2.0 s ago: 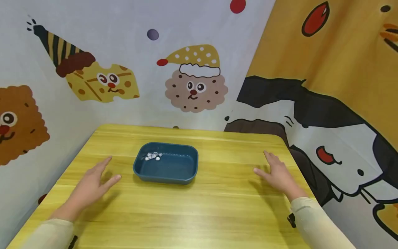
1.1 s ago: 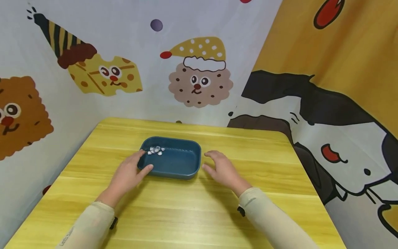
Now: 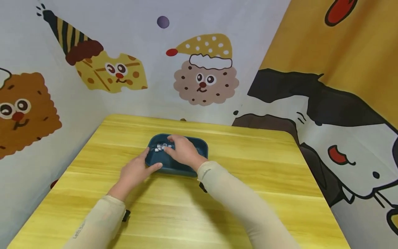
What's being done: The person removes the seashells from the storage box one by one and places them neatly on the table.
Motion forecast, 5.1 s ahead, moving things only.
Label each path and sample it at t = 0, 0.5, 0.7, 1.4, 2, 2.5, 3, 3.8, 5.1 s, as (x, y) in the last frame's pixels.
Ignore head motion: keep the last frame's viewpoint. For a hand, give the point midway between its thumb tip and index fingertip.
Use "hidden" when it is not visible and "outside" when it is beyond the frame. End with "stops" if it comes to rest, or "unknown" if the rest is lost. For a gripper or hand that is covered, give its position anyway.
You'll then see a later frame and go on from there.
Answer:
right hand: (166, 144) (164, 144) (163, 146) (163, 158) (171, 152) (223, 150) (215, 163) (215, 166) (183, 156)

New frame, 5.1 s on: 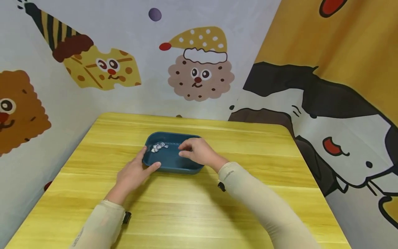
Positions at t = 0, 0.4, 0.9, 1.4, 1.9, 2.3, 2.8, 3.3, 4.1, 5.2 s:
right hand: (180, 152) (167, 157) (168, 157) (169, 158) (166, 148) (160, 149) (161, 151) (163, 150) (165, 151) (233, 146)

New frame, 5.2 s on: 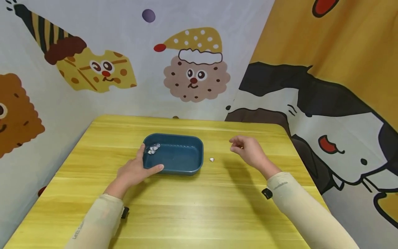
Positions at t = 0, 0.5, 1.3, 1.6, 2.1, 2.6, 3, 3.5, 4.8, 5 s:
right hand: (230, 146) (220, 159) (216, 144) (179, 131) (152, 143) (149, 156) (153, 158) (153, 154) (156, 157) (161, 156)

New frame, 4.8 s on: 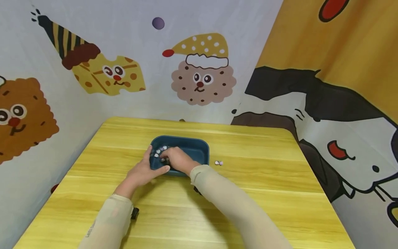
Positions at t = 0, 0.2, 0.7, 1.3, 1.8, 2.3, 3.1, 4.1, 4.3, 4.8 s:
right hand: (162, 158) (167, 158) (169, 163) (170, 163) (171, 162) (180, 154) (194, 158) stops

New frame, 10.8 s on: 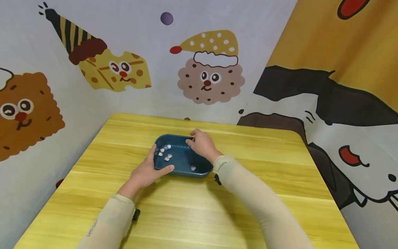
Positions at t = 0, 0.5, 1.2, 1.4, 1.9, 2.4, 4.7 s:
right hand: (189, 137) (192, 128) (194, 127) (195, 126) (199, 121) (192, 127) (200, 135)

